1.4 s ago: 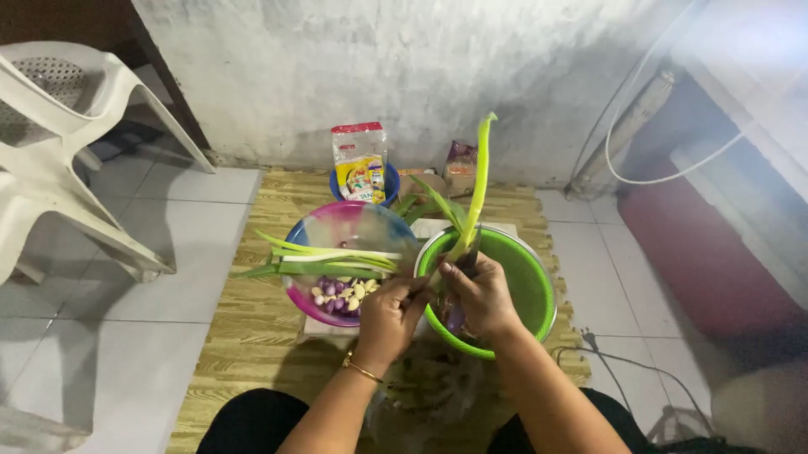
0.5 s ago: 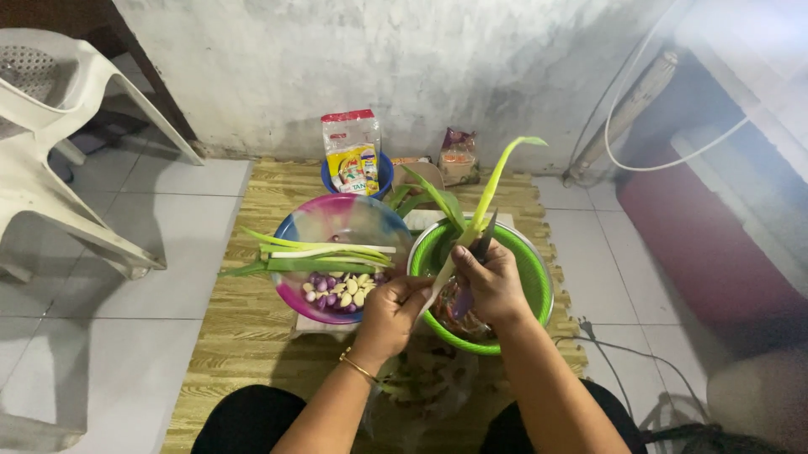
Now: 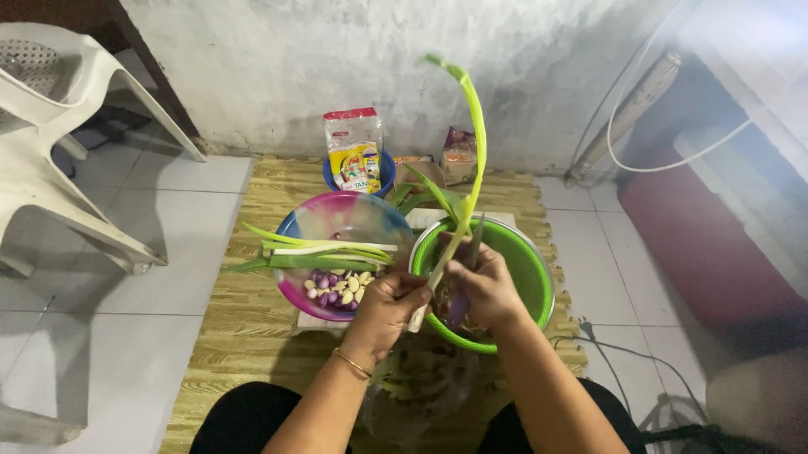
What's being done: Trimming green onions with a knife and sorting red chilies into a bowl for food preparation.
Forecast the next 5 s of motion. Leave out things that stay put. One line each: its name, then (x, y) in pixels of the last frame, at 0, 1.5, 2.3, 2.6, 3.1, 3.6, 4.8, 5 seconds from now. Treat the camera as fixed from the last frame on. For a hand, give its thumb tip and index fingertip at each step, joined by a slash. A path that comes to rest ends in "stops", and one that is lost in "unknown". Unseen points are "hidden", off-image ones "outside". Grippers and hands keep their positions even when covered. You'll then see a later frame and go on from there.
slim yellow-green onion: (472, 199) (434, 188) (447, 196) (455, 201) (468, 198) (482, 213) (461, 214) (465, 214)
purple-handled knife: (470, 262) (448, 271) (460, 274) (459, 272) (462, 268) (471, 265) (452, 279) (454, 276)
left hand: (431, 292)/(427, 284) (421, 300)/(416, 299) (418, 294)/(431, 287) (430, 298)/(427, 292) (431, 293)/(426, 297) (435, 302)/(427, 300) (425, 306)/(423, 317) (424, 308)/(421, 321)
right hand: (446, 258)/(448, 250) (411, 278)/(416, 257) (443, 265)/(435, 239) (434, 274)/(432, 246) (446, 254)/(444, 236) (456, 241)/(458, 232) (422, 266)/(431, 261) (424, 263)/(434, 264)

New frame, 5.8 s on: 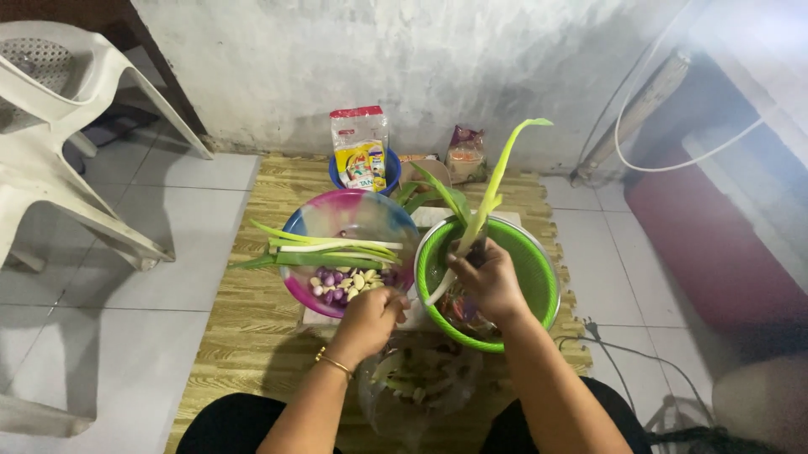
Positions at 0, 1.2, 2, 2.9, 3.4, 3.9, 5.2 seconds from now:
slim yellow-green onion: (485, 208) (384, 272) (383, 280) (250, 274) (330, 282) (375, 264) (397, 266)
purple-handled knife: (473, 262) (472, 266) (479, 268) (429, 290) (401, 302) (414, 308) (416, 314)
left hand: (405, 302)/(405, 315) (369, 284)/(380, 272) (376, 280)/(388, 286) (226, 260)/(228, 252) (300, 256)/(301, 253) (381, 279)/(387, 262) (388, 285)/(382, 275)
right hand: (446, 256)/(452, 252) (475, 252)/(462, 218) (490, 234)/(489, 210) (411, 392)/(392, 384) (387, 320)/(376, 320) (393, 311)/(392, 310) (409, 292)/(402, 268)

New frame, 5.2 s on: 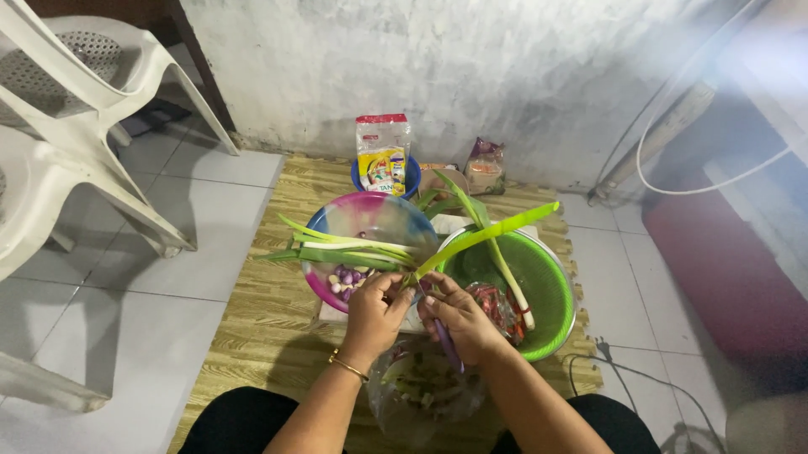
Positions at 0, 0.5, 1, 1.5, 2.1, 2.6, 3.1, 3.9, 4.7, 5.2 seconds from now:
slim yellow-green onion: (420, 272) (422, 277) (431, 291) (426, 282) (422, 281) (420, 301) (423, 303) (414, 292) (342, 247) (349, 250)
purple-handled knife: (437, 322) (448, 316) (463, 305) (457, 312) (457, 299) (458, 288) (488, 294) (453, 299) (414, 279) (405, 290)
left hand: (412, 291)/(406, 281) (416, 296)/(412, 287) (428, 299)/(426, 295) (423, 294)/(422, 293) (413, 284)/(419, 282) (420, 290)/(427, 290) (427, 301)/(432, 300) (409, 318)/(411, 285) (344, 253)/(344, 262) (345, 253)/(326, 259)
right hand: (431, 299)/(426, 275) (438, 290)/(434, 268) (451, 275)/(450, 284) (459, 273)/(434, 264) (435, 287)/(429, 287) (440, 284)/(430, 262) (452, 281)/(449, 250) (423, 282)/(427, 275) (408, 246)/(407, 257) (403, 265)/(401, 272)

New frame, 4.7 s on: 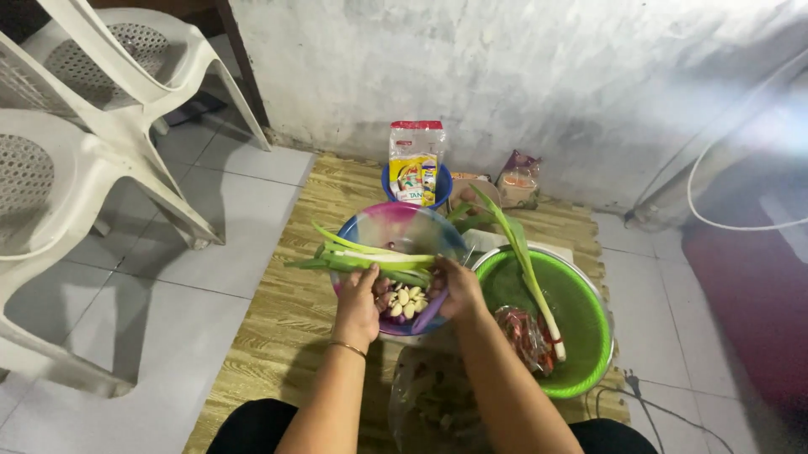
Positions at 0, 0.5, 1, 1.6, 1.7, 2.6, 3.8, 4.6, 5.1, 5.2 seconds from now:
slim yellow-green onion: (381, 260) (383, 258) (404, 266) stops
thick leafy green onion: (523, 256) (523, 256) (519, 247) (527, 265) (530, 256) (507, 241) (369, 233) (366, 235) (374, 232) (377, 231)
purple-handled knife: (444, 291) (431, 299) (513, 290) (540, 283) (540, 284) (547, 305) (511, 324) (504, 313) stops
left hand: (375, 259)/(375, 268) (376, 259)/(355, 262) (384, 257)/(334, 265) (415, 264)/(381, 247) (425, 262)/(401, 244) (511, 329)/(498, 320) (451, 267)/(435, 264) (464, 278)/(443, 267) (468, 283)/(450, 275) (470, 283)/(453, 275)
right hand: (440, 257)/(438, 268) (431, 272)/(428, 279) (492, 255)/(497, 247) (532, 284)/(536, 282) (536, 275)/(538, 272) (512, 280)/(509, 268) (521, 315)/(517, 277) (503, 317)/(502, 281) (509, 313)/(501, 290) (511, 311)/(502, 292)

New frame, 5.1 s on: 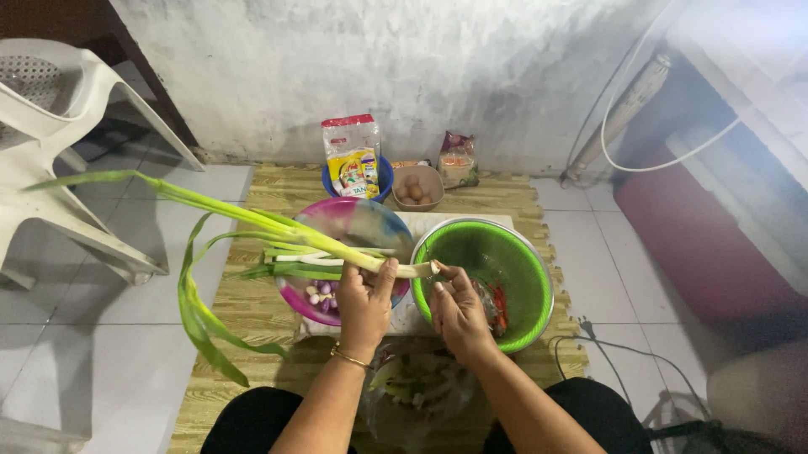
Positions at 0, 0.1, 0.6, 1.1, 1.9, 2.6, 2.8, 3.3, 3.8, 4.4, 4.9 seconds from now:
thick leafy green onion: (298, 232) (300, 230) (306, 231) (310, 228) (380, 215) (457, 237) (460, 234) (454, 227) (456, 231) (479, 233) (495, 223)
purple-handled knife: (436, 284) (438, 284) (442, 285) (449, 285) (457, 281) (465, 278) (468, 279) (464, 275) (462, 272) (474, 270) (491, 259)
left hand: (395, 264)/(379, 260) (397, 264)/(382, 260) (397, 263)/(383, 263) (387, 257)/(380, 256) (407, 304)/(414, 279) (429, 334)/(433, 301) (446, 301)/(438, 274) (436, 273)/(437, 277) (432, 270)/(428, 273) (391, 268)/(394, 273) (433, 279)/(423, 265)
right hand: (442, 286)/(432, 266) (442, 284)/(432, 268) (438, 287)/(427, 266) (458, 273)/(436, 268) (414, 378)/(408, 382) (454, 271)/(451, 279) (453, 267)/(451, 271) (448, 264)/(446, 261) (445, 266)/(445, 261) (478, 250)/(458, 253) (496, 235)/(488, 239)

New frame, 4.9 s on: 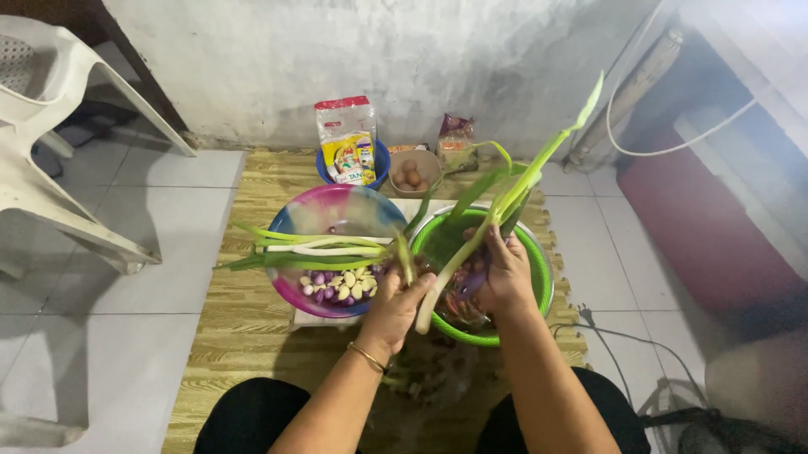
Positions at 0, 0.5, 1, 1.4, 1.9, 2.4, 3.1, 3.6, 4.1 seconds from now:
thick leafy green onion: (497, 214) (450, 220) (391, 203) (366, 194) (285, 179) (312, 194) (328, 216) (336, 219) (338, 216)
purple-handled knife: (492, 252) (465, 258) (440, 281) (441, 282) (452, 289) (422, 354) (425, 334) (428, 314) (432, 327)
left hand: (432, 274)/(422, 258) (452, 305)/(433, 290) (422, 262)/(416, 268) (403, 260)/(395, 223) (340, 238)/(323, 202) (355, 258)/(342, 214) (374, 271)/(358, 230) (387, 272)/(369, 233) (384, 271)/(363, 232)
right hand: (498, 227)/(490, 231) (444, 250)/(446, 243) (426, 294)/(414, 281) (422, 287)/(420, 288) (434, 299)/(436, 302) (395, 385)/(406, 389) (406, 359)/(399, 351) (394, 341)/(400, 296) (405, 350)/(411, 341)

